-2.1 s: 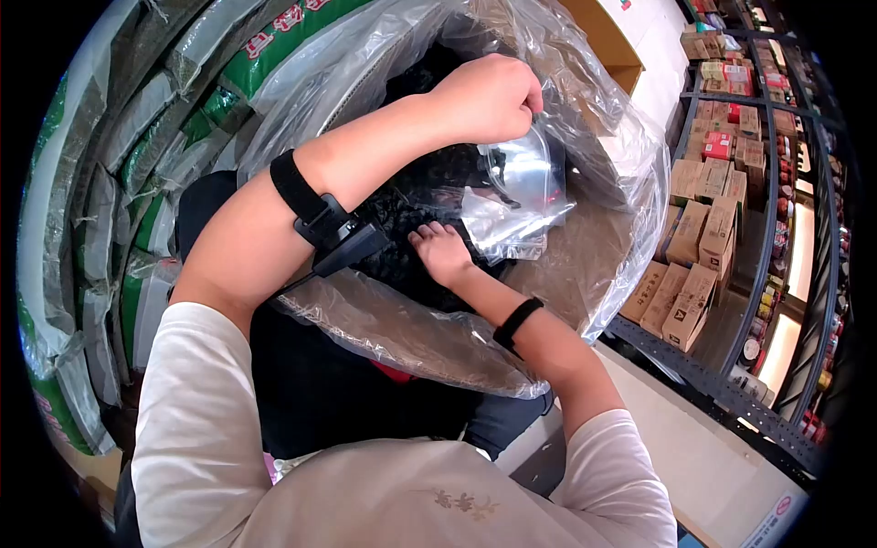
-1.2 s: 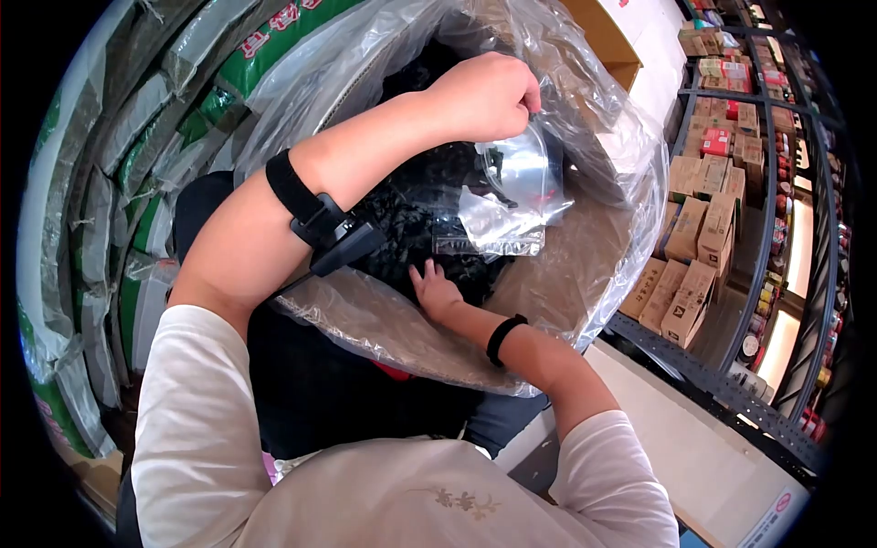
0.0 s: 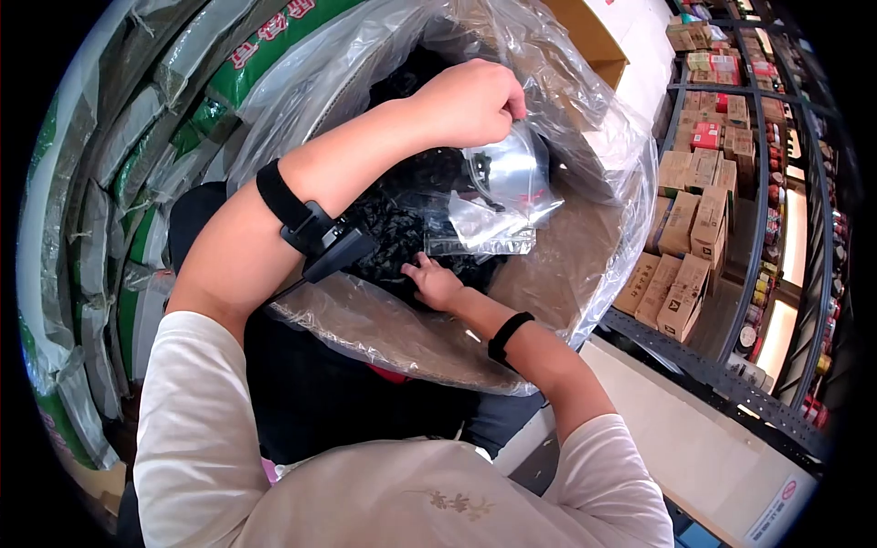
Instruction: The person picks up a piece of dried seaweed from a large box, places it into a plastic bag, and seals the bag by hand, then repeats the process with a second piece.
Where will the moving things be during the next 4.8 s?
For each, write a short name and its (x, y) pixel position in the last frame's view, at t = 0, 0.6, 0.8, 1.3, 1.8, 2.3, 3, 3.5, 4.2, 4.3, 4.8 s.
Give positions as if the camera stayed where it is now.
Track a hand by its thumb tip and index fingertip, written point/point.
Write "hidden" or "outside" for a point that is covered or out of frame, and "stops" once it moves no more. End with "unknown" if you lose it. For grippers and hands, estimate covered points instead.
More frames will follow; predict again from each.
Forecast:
clear plastic zip bag: (474, 174) (472, 176) (472, 176) (468, 175) (468, 174) (472, 177) (464, 172) (457, 173) (431, 178) (426, 171) (455, 165)
dried seaweed piece: hidden (577, 215) (636, 163) (596, 157) (657, 183) (580, 144) (524, 177) (483, 163) (440, 175) (438, 166) hidden
left hand: (493, 108)/(510, 107) (496, 112)/(513, 106) (496, 115)/(515, 112) (497, 113)/(518, 106) (492, 110)/(518, 110) (490, 116)/(516, 129) (488, 106)/(504, 109) (490, 113)/(511, 110) (487, 132)/(510, 129) (484, 122)/(510, 118) (491, 102)/(511, 100)
right hand: (420, 288)/(404, 264) (553, 229)/(573, 198) (624, 154)/(653, 140) (576, 142)/(591, 128) (717, 185)/(722, 178) (567, 138)/(592, 127) (504, 186)/(522, 158) (468, 167)/(478, 133) (416, 194)/(419, 140) (413, 189)/(415, 138) (504, 144)/(513, 130)

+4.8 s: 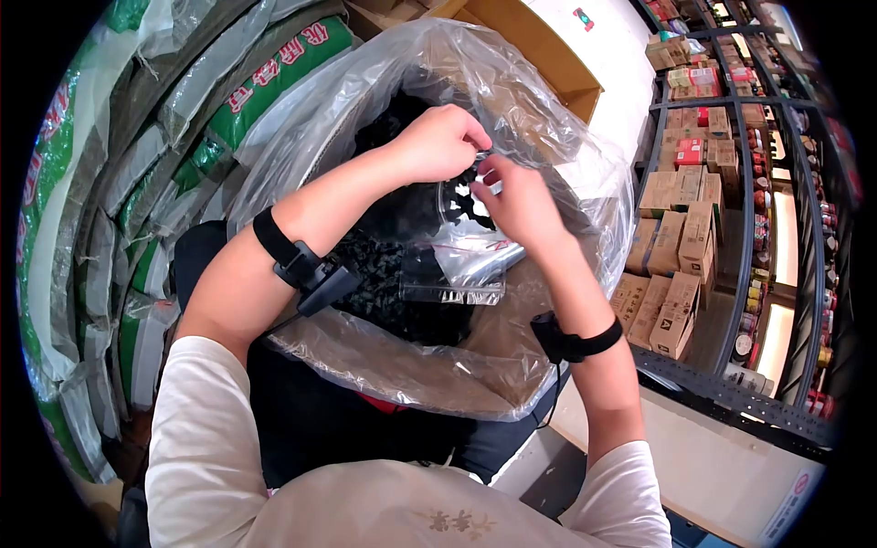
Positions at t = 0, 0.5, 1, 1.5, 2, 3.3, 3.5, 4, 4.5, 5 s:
clear plastic zip bag: (433, 205) (417, 218) (421, 203) (409, 203) (421, 201) (436, 206) (435, 205) (436, 202) (446, 206) (445, 210)
dried seaweed piece: hidden hidden hidden hidden hidden hidden hidden (378, 300) (552, 249) (524, 211)
left hand: (463, 145)/(482, 142) (468, 171)/(491, 170) (450, 135)/(474, 133) (447, 136)/(471, 135) (445, 127)/(462, 127) (473, 130)/(467, 122) (473, 130)/(467, 122) (475, 129)/(467, 124) (503, 88)/(484, 142) (504, 99)/(487, 155)
right hand: (477, 184)/(485, 170) (414, 206)/(406, 196) (435, 208)/(443, 176) (388, 215)/(391, 176) (458, 231)/(474, 245) (366, 302)/(350, 288) (376, 311)/(361, 302) (382, 308)/(369, 283) (547, 277)/(554, 223) (515, 194)/(521, 168)

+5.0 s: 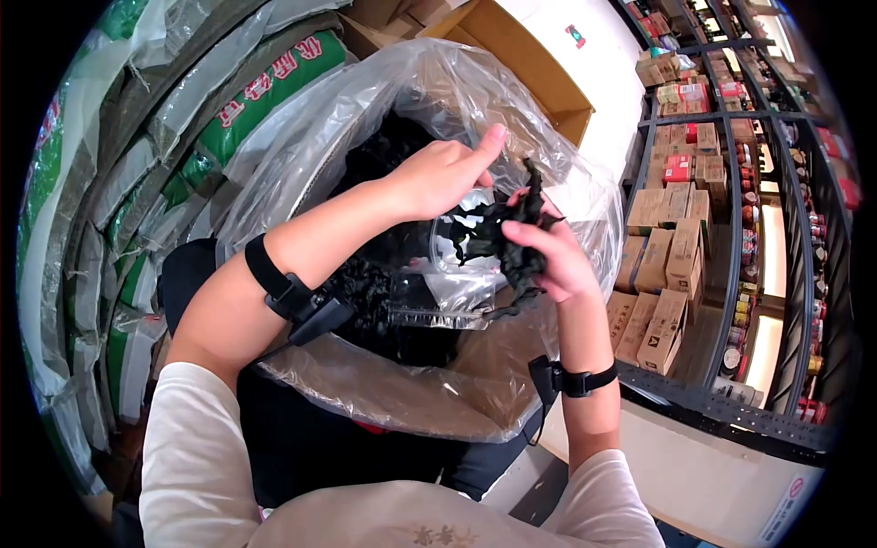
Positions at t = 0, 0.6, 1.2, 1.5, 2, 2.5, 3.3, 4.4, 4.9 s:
clear plastic zip bag: (436, 238) (433, 241) (433, 236) (431, 231) (430, 231) (427, 229) (419, 241) (416, 228) (432, 215)
dried seaweed piece: (515, 241) (495, 230) (511, 190) (493, 194) (479, 196) (465, 203) hidden hidden hidden
left hand: (498, 128)/(479, 182) (504, 134)/(476, 196) (500, 130)/(466, 175) (494, 124)/(452, 172) (491, 129)/(449, 171) (468, 159)/(455, 160) (462, 165)/(450, 170) (448, 143)/(432, 150) (453, 125)/(437, 130)
right hand: (507, 224)/(513, 197) (504, 211)/(489, 192) (491, 168)/(529, 157) (470, 185)/(508, 152) (465, 204)/(520, 159) (450, 203)/(465, 171) (420, 217)/(428, 208) (408, 233)/(429, 220) (506, 245)/(514, 243)

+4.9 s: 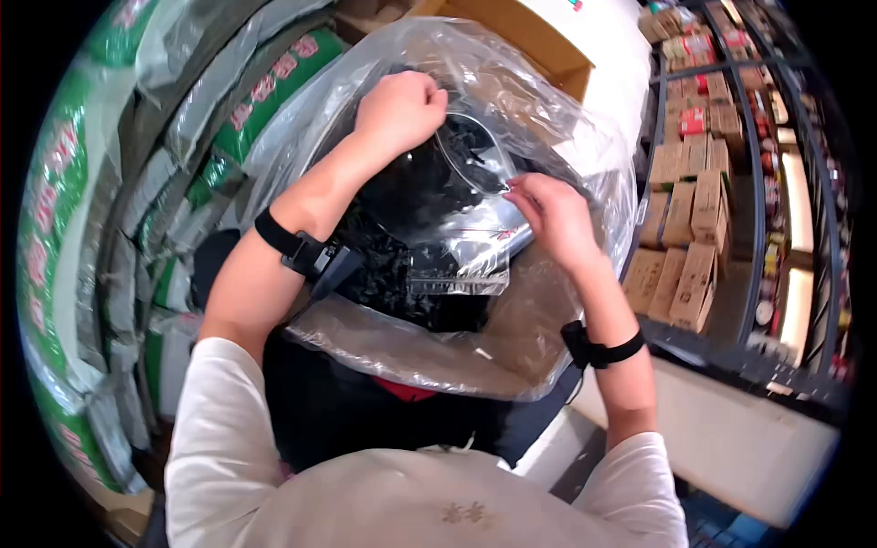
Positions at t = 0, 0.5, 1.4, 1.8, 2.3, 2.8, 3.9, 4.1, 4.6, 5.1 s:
clear plastic zip bag: (436, 175) (562, 322) (561, 393) (558, 372) (555, 332) (535, 334) (523, 368) (529, 382) (510, 385) (517, 364)
left hand: (443, 91)/(431, 98) (549, 312)/(614, 259) (522, 426)/(547, 374) (555, 374)/(538, 347) (588, 315)/(576, 286) (541, 326)/(511, 318) (501, 401)/(505, 387) (505, 403)/(507, 390) (501, 390)/(502, 375) (523, 335)/(523, 323)
right hand: (511, 196)/(519, 193) (598, 315)/(605, 303) (580, 421)/(583, 417) (592, 357)/(593, 348) (588, 307)/(602, 238) (548, 322)/(546, 275) (530, 389)/(534, 356) (538, 402)/(546, 365) (514, 392)/(510, 369) (534, 339)/(535, 322)

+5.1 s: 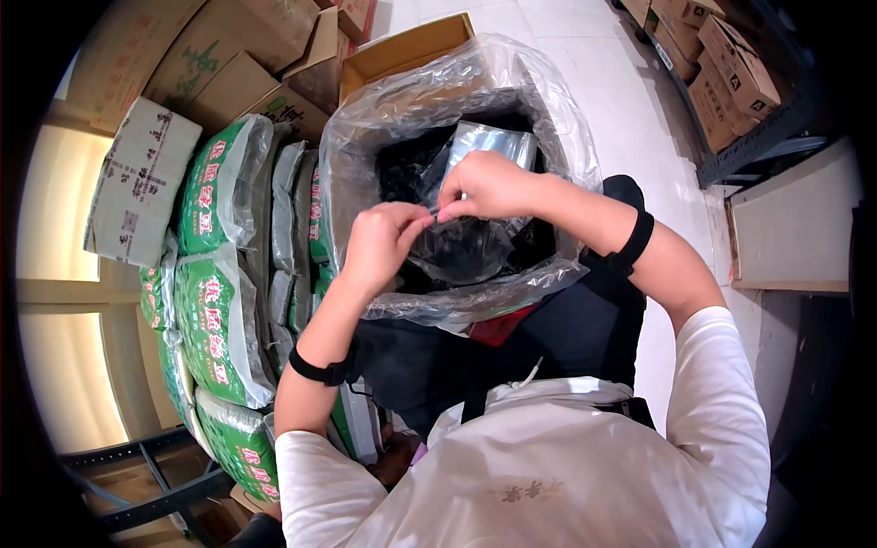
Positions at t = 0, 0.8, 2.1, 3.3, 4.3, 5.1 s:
clear plastic zip bag: (459, 241) (443, 229) (417, 212) (432, 196) (407, 164) (410, 148)
left hand: (426, 217)/(424, 210) (413, 208)/(409, 163) (362, 193)/(369, 185) (373, 187)/(363, 185) (356, 187)/(322, 128) (420, 200)/(369, 144)
right hand: (447, 215)/(448, 205) (435, 198)/(435, 187) (459, 164)/(461, 157) (480, 145)/(471, 129) (438, 41)/(441, 46) (437, 122)/(448, 77)

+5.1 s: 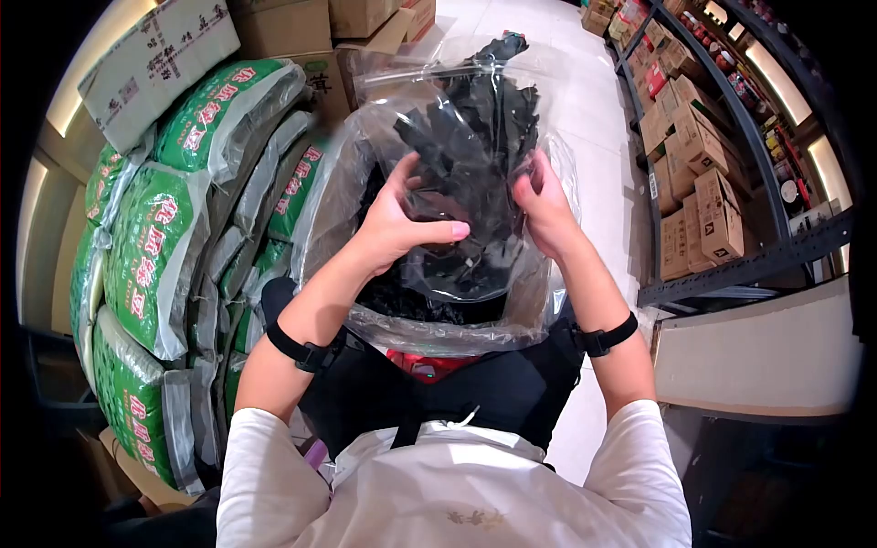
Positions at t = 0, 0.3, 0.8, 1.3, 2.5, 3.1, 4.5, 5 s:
clear plastic zip bag: (463, 178) (459, 183) (449, 203) (462, 242) (455, 252) (450, 248) (425, 225) (362, 189)
left hand: (458, 226)/(420, 154) (445, 225)/(418, 153) (436, 237)/(425, 176) (440, 278)/(443, 208) (437, 273)/(434, 219) (433, 264)/(433, 214) (399, 226)/(396, 208) (327, 175)/(335, 169)
right hand: (508, 171)/(516, 137) (495, 215)/(507, 151) (592, 132)/(614, 93) (531, 195)/(495, 205) (537, 206)/(521, 205) (522, 203)/(516, 191) (543, 166)/(539, 169) (432, 318)/(427, 315)

